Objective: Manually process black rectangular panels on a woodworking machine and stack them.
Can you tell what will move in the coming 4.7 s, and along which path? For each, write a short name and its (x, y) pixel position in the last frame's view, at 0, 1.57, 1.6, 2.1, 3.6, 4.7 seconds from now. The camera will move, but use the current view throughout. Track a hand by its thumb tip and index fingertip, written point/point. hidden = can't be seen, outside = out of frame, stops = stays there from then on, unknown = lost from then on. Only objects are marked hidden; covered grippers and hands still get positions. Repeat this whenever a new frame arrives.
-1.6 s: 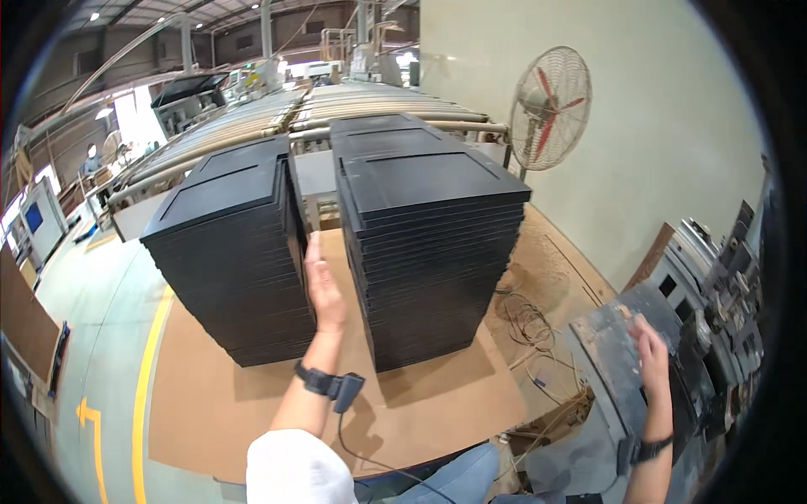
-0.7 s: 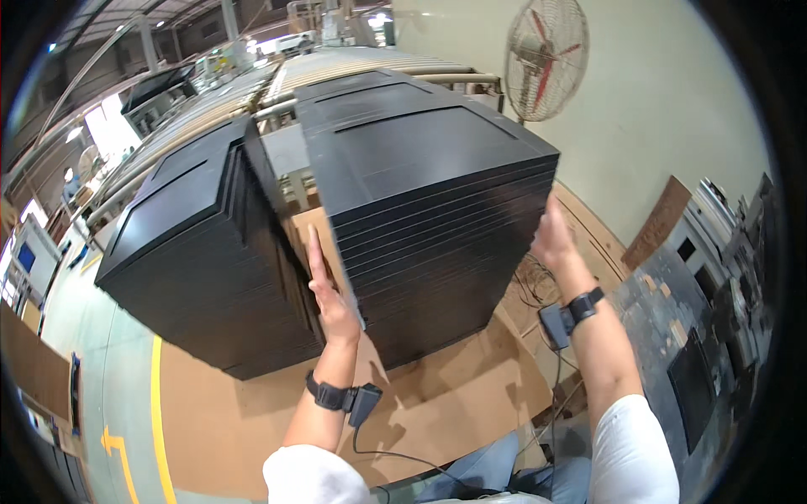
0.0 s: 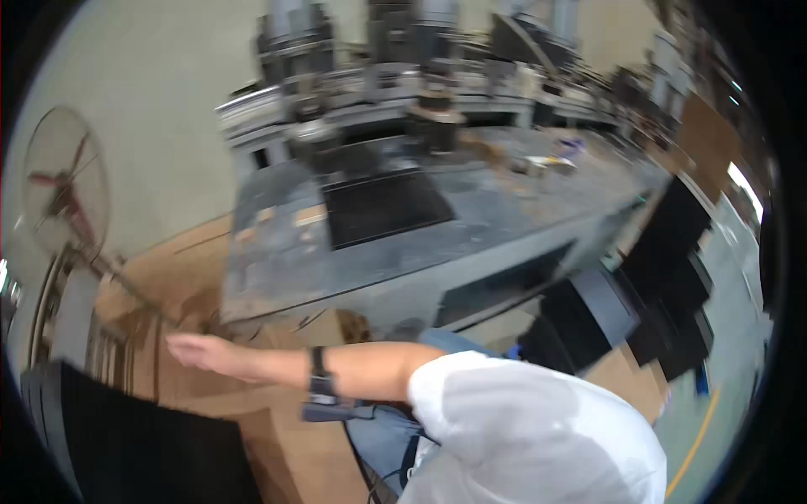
black rectangular panel: (386, 207) (416, 395) (402, 411) (289, 465) (341, 457) hidden
black rectangular panel: (605, 306) (448, 206) (435, 205) (400, 210) (468, 310) (335, 457)
black rectangular panel: hidden hidden hidden hidden (432, 215) (383, 208)
left hand: outside (404, 442)/(408, 420) (400, 459)/(401, 438) (313, 477)/(293, 462) (403, 375)/(409, 349) (322, 428)/(289, 424)
right hand: (182, 351)/(170, 341) (470, 231)/(460, 216) (460, 232)/(451, 216) (440, 222)/(430, 199) (485, 233)/(475, 217) (591, 349)/(603, 324)

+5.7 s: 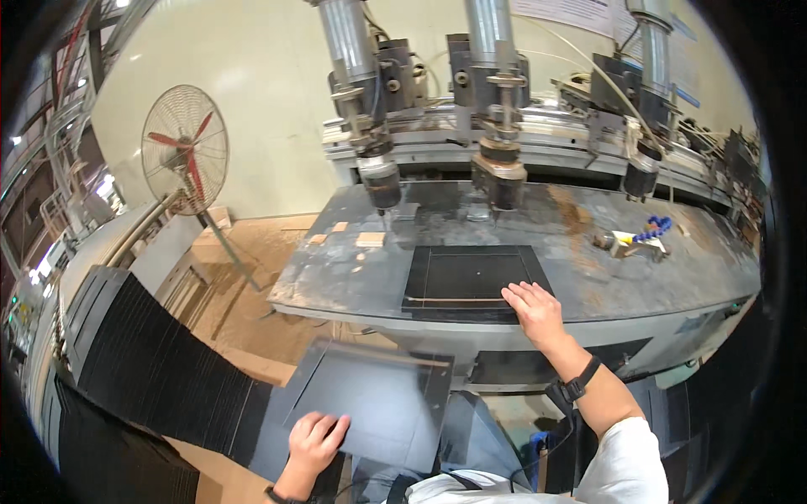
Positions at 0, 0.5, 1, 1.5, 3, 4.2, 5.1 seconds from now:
black rectangular panel: (369, 403) (310, 418) (346, 405) (333, 425) (277, 432) hidden hidden
black rectangular panel: (477, 278) (504, 292) (530, 284) (475, 274) (435, 247) (448, 246) (448, 246)
black rectangular panel: hidden hidden (645, 413) hidden hidden (636, 433) hidden
left hand: (338, 432)/(346, 420) (290, 459)/(285, 449) (309, 454)/(299, 441) (307, 464)/(309, 450) (298, 447)/(274, 433) (586, 443)/(588, 425) (598, 430)/(598, 412)
right hand: (518, 306)/(507, 291) (573, 276)/(559, 260) (472, 340)/(471, 321) (492, 328)/(489, 301) (465, 271)/(466, 270) outside (616, 500)/(607, 498)

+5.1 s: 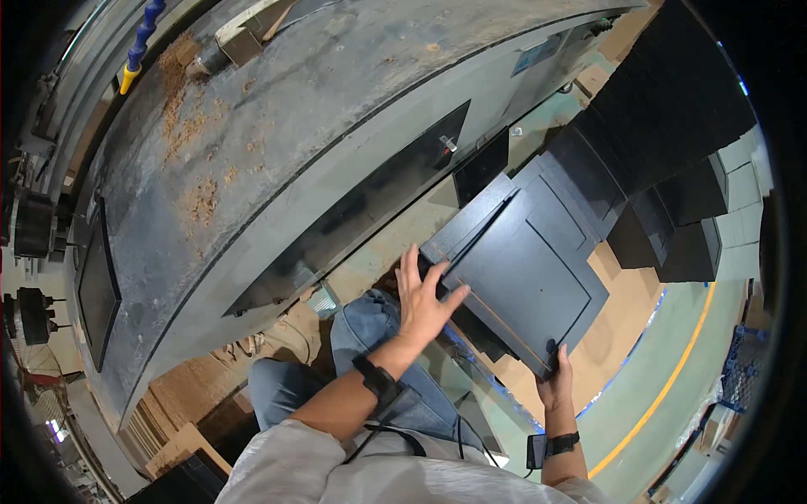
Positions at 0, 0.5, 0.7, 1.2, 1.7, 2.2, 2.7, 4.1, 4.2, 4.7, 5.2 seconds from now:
bunch of black panels: (523, 283) (530, 290) (534, 291) (540, 304) (540, 318) (542, 319) (545, 323) (534, 323) (530, 316) (532, 331) (532, 323)
left hand: (462, 289)/(445, 262) (473, 307)/(458, 285) (464, 281)/(446, 255) (475, 302)/(456, 285) (463, 301)/(452, 290) (436, 277)/(433, 287) (441, 285)/(439, 281) (461, 292)/(426, 281) (468, 277)/(434, 266) (469, 296)/(451, 300) (547, 264)/(525, 270)
right hand: (563, 345)/(549, 338) (573, 351)/(557, 345) (581, 350)/(560, 341) (599, 362)/(577, 351) (598, 372)/(575, 357) (589, 371)/(568, 359) (581, 391)/(566, 384) (585, 379)/(559, 367) (586, 372)/(559, 359) (574, 385)/(560, 360) (558, 368)/(544, 348)

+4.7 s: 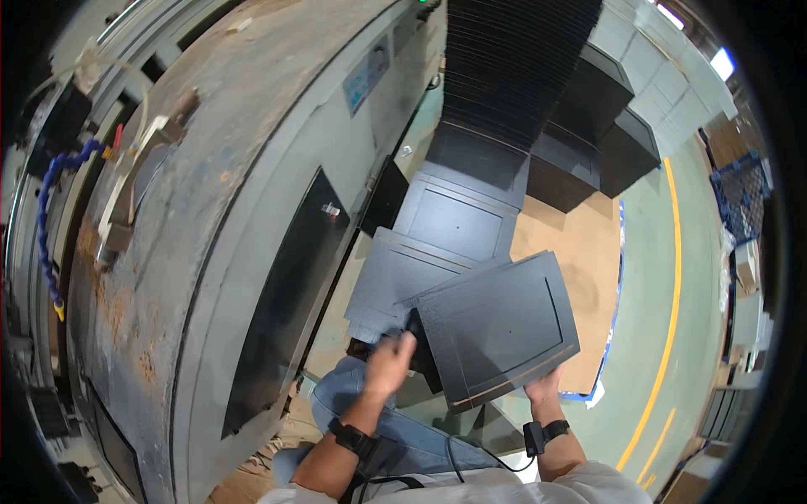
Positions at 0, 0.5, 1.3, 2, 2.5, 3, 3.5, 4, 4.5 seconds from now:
black rectangular panel: (113, 451) (113, 451) (113, 451) (113, 451) (113, 451) (138, 488) outside outside outside
black rectangular panel: hidden hidden hidden hidden (433, 268) (139, 407) (127, 374) (127, 383) (127, 383)
bunch of black panels: (494, 330) (492, 322) (472, 333) (424, 310) (389, 412) stops
left hand: (410, 335)/(402, 343) (466, 269)/(457, 280) (428, 363)/(448, 354) (371, 374)/(387, 366) outside/(224, 502) (176, 482)/(149, 474) outside outside outside
right hand: (568, 350)/(542, 336) (542, 345)/(520, 334) (509, 241)/(491, 258) (464, 344)/(474, 294) (499, 342)/(487, 316) outside (145, 443)/(128, 432) (172, 456)/(141, 452) (463, 321)/(457, 271)

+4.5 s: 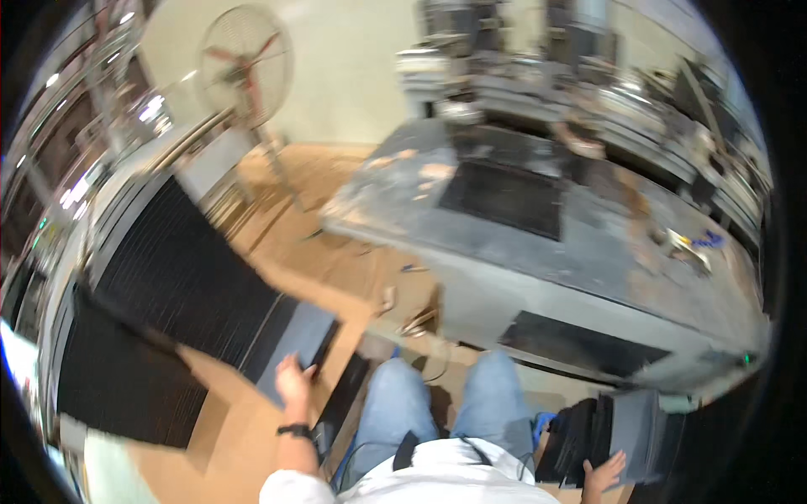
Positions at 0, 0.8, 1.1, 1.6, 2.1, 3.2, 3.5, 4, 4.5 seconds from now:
black rectangular panel: (504, 198) (488, 219) (399, 341) (269, 361) (287, 353) (287, 353) hidden hidden hidden
black rectangular panel: (633, 435) (612, 299) (523, 213) (499, 197) (499, 197) (373, 357) (280, 351) (290, 349) (284, 360)
black rectangular panel: hidden hidden hidden hidden (630, 430) (513, 204) (509, 192) (506, 198) (492, 198)
black rectangular panel: hidden hidden hidden hidden hidden hidden hidden (633, 422) (664, 402)
left hand: (313, 370)/(295, 357) (505, 266)/(497, 231) (369, 374)/(386, 358) (287, 380)/(277, 358) (318, 360)/(298, 339) (345, 388)/(360, 372) (286, 375)/(282, 352) (312, 369)/(290, 347) (501, 242)/(489, 211)
right hand: (587, 470)/(623, 452) (651, 357)/(651, 336) (540, 254)/(540, 233) (532, 247)/(533, 217) (585, 461)/(619, 453) (532, 244)/(533, 223) (528, 230)/(530, 205) (602, 433)/(637, 427) (637, 457)/(654, 439)

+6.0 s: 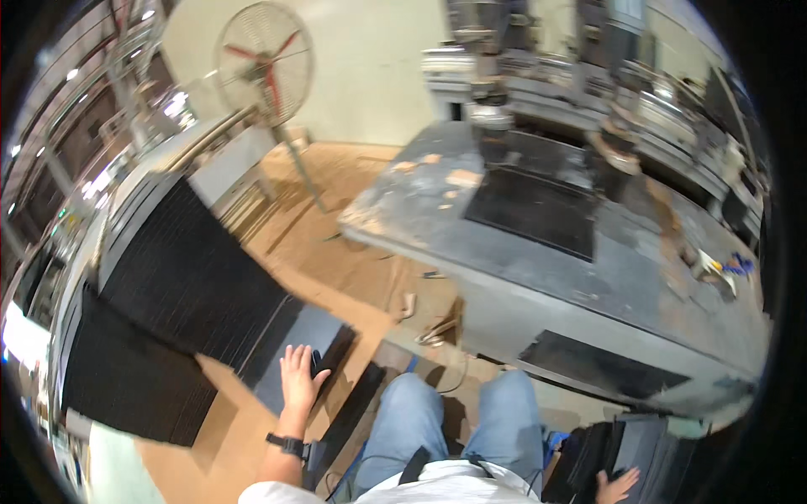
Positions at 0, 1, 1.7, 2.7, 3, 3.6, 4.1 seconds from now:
black rectangular panel: (533, 210) (466, 337) (293, 362) (294, 360) (294, 360) hidden hidden
black rectangular panel: (639, 456) (578, 259) (519, 217) (535, 210) (481, 312) (287, 365) (288, 356)
black rectangular panel: hidden hidden hidden (715, 394) (595, 264) (526, 204) (524, 209)
left hand: (327, 373)/(309, 347) (423, 367)/(445, 351) (316, 388)/(293, 364) (542, 256)/(525, 218) (444, 347)/(467, 330) (280, 396)/(280, 376) (305, 387)/(275, 363)
right hand: (600, 470)/(639, 463) (619, 302)/(612, 277) (574, 274)/(579, 241) (672, 471)/(690, 449) (626, 301)/(617, 275) (548, 245)/(547, 221) (603, 369)/(624, 340)

